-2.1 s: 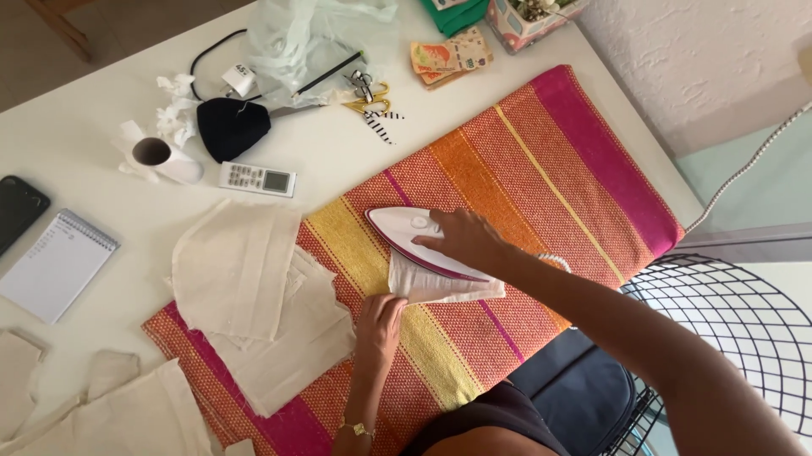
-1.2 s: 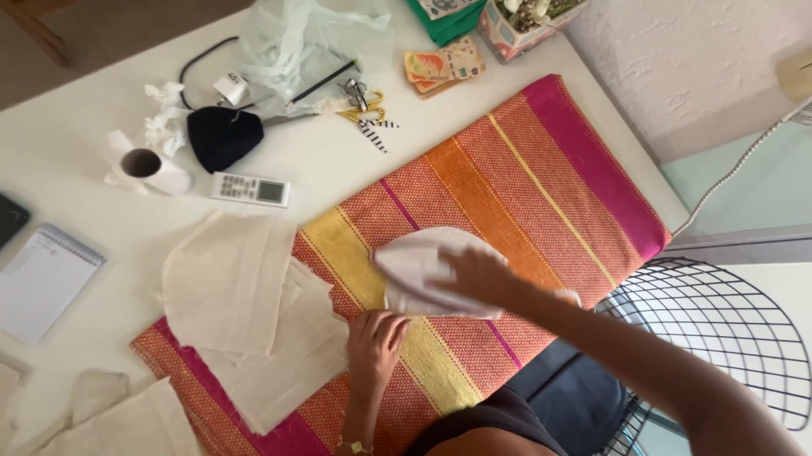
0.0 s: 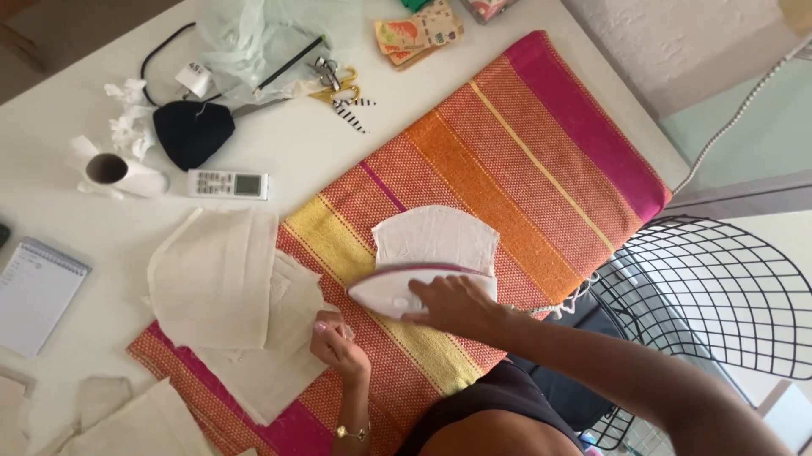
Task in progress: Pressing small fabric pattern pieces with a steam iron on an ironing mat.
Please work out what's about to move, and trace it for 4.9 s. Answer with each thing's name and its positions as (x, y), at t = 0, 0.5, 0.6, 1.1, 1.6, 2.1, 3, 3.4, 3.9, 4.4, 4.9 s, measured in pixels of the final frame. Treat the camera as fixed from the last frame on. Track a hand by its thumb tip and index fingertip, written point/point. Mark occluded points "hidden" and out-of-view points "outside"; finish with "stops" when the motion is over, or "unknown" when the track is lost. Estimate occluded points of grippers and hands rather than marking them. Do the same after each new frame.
white and magenta steam iron: (416, 294) (443, 280) (475, 249) (481, 275) (495, 235) (394, 249) (448, 254) (508, 284) (567, 242) (624, 246) (614, 260)
small curved cream fabric piece: (435, 247) (435, 247) (435, 247) (435, 247) (435, 247) (435, 247) (435, 247) (433, 250) (392, 251) (510, 277) (502, 274)
left hand: (319, 325)/(342, 340) (318, 324)/(342, 341) (321, 323)/(346, 339) (329, 318)/(352, 335) (335, 315)/(356, 327) (322, 323)/(346, 337) (358, 296)/(343, 287) (390, 285)/(373, 272) (389, 260)/(369, 238) (481, 283)/(488, 280) (455, 253)/(458, 247)
right hand: (401, 319)/(415, 289) (440, 290)/(459, 266) (468, 245)/(483, 235) (479, 280)/(490, 273) (491, 225)/(502, 213) (374, 252)/(398, 237) (434, 252)/(458, 237) (503, 286)/(520, 264) (562, 229)/(579, 225) (617, 233)/(643, 256) (617, 245)/(631, 256)

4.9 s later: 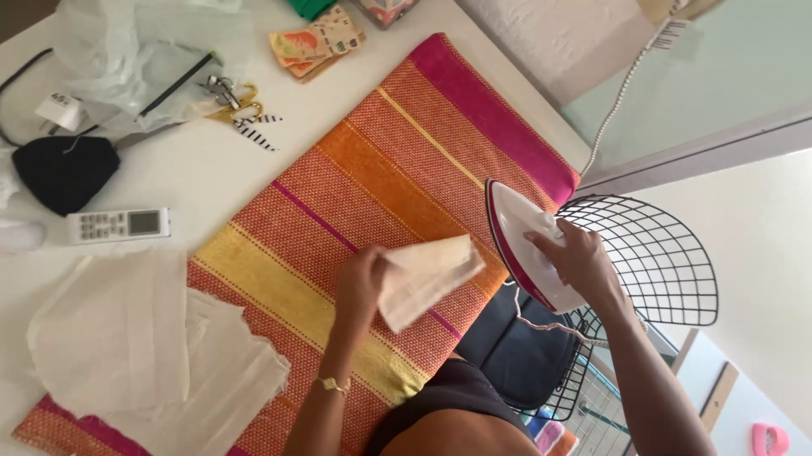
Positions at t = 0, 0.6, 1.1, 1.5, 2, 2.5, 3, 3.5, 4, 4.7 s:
white and magenta steam iron: (533, 247) (435, 259) (432, 216) (386, 273) (411, 259) (494, 187) (506, 170) stops
small curved cream fabric piece: (426, 279) (361, 267) (356, 269) (349, 273) (349, 273) (349, 273) (366, 272) (370, 262) stops
left hand: (386, 262)/(389, 255) (317, 275)/(311, 272) (299, 287)/(293, 274) (257, 320)/(250, 303) (259, 321)/(247, 303) (318, 312)/(291, 297) (314, 298)/(289, 281) (328, 314)/(301, 293) (340, 341)/(314, 318) (359, 355)/(348, 344)
right hand: (533, 233)/(547, 240) (424, 262)/(442, 244) (430, 203)/(438, 203) (383, 273)/(390, 246) (398, 253)/(423, 231) (485, 173)/(506, 162) (425, 210)/(406, 204) (422, 206)/(402, 198) (447, 225)/(429, 220) (448, 266)/(441, 255)

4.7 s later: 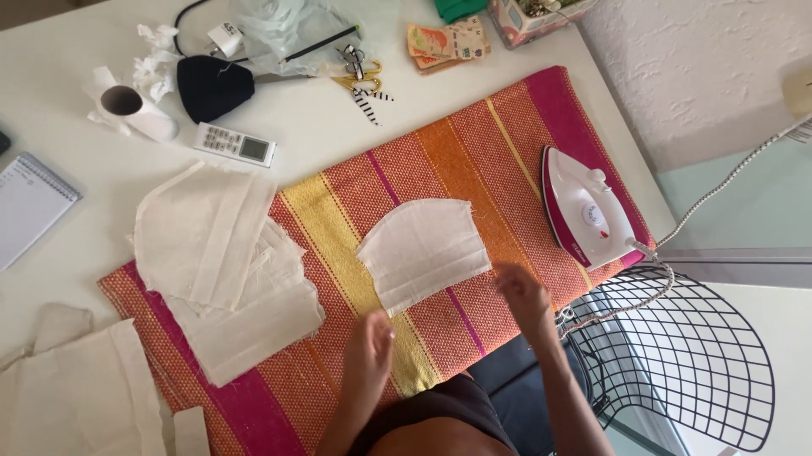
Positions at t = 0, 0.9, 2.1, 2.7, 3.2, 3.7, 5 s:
white and magenta steam iron: (586, 210) (583, 188) hidden (544, 233) (544, 233) (544, 233) (594, 196)
small curved cream fabric piece: (424, 253) (341, 206) (234, 238) stops
large cream fabric panel: (82, 395) (82, 395) (82, 395) (82, 395) outside (269, 417) (450, 226)
left hand: (390, 329)/(383, 316) (312, 226)/(312, 230) unknown
right hand: (500, 280)/(496, 267) (585, 181)/(616, 175) unknown

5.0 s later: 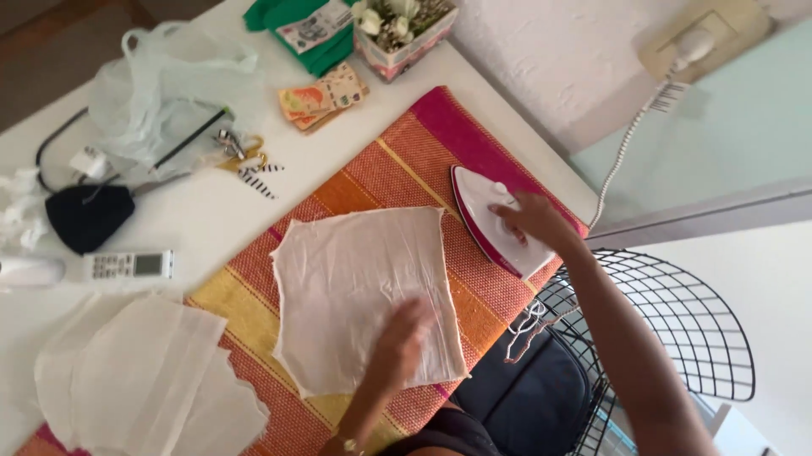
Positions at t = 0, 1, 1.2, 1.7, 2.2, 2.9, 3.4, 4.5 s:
white and magenta steam iron: (500, 223) (463, 256) (465, 239) (422, 225) (363, 231) (277, 263) (253, 286) (347, 352)
large cream fabric panel: (365, 298) (375, 310) (375, 310) (375, 310) (375, 310) (375, 310) (370, 328) (365, 289)
left hand: (409, 330)/(432, 306) (335, 293)/(322, 265) (328, 262)/(315, 233) (323, 259)/(306, 232) (307, 272)/(269, 244) (284, 363)/(262, 351) (276, 375)/(267, 368) (288, 370)/(277, 372)
right hand: (495, 211)/(502, 215) (459, 230)/(469, 228) (456, 216)/(469, 211) (416, 221)/(415, 198) (356, 226)/(359, 203) (272, 254)/(284, 229) (250, 265)/(277, 244) (352, 346)/(362, 314)

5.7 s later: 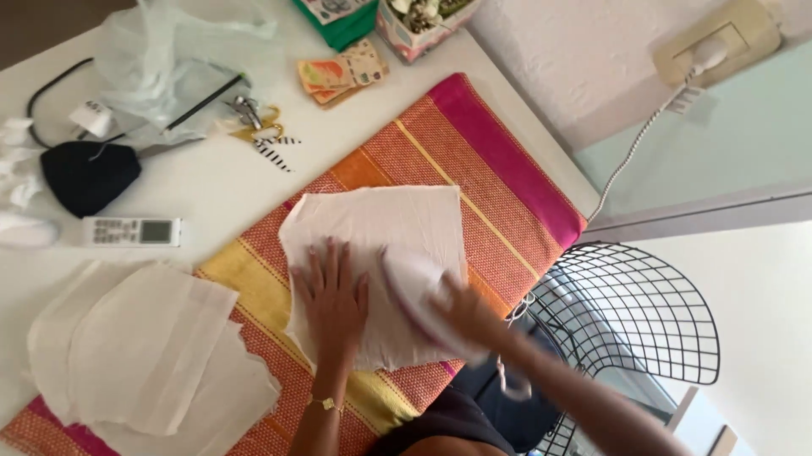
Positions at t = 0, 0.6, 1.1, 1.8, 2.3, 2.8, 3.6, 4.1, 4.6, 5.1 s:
white and magenta steam iron: (431, 301) (531, 241) (546, 242) (546, 242) (543, 240) (415, 263) (370, 235) (387, 189) (387, 189) (410, 225)
large cream fabric panel: (374, 269) (384, 281) (395, 315) (402, 302) (399, 293) (392, 304) (395, 298) stops
left hand: (367, 277)/(349, 245) (416, 213)/(412, 172) (470, 336)/(466, 337) (321, 314)/(320, 328) (303, 307)/(305, 313) (286, 307)/(295, 309) (337, 302)/(316, 278) (348, 293)/(320, 266) stops
right hand: (459, 337)/(435, 281) (522, 226)/(544, 198) (514, 340)/(500, 317) (405, 182)/(396, 179) (544, 227)/(554, 235) (410, 251)/(427, 226) (357, 215)/(380, 195) (371, 163)/(397, 150) (371, 162)/(396, 151) (407, 211)/(411, 204)

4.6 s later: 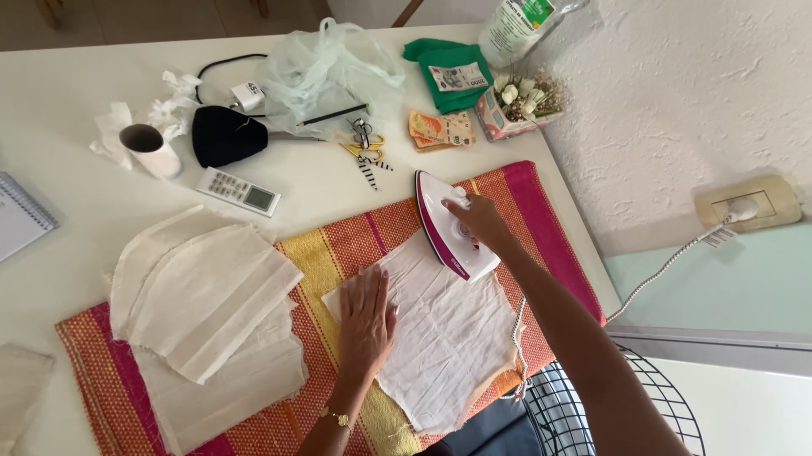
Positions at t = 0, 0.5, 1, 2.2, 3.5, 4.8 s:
white and magenta steam iron: (454, 228) (462, 266) (501, 270) (500, 354) (475, 396) (554, 372)
large cream fabric panel: (429, 332) (429, 332) (429, 332) (429, 332) (435, 311) (437, 312)
left hand: (396, 304)/(384, 270) (397, 309)/(383, 273) (395, 310)/(387, 275) (367, 306)/(351, 278) (340, 294)/(329, 307) (342, 296)/(331, 305)
right hand: (443, 203)/(462, 202) (457, 254)/(460, 251) (491, 247)/(509, 248) (495, 341)/(507, 339) (461, 390)/(475, 379) (552, 350)/(556, 363)

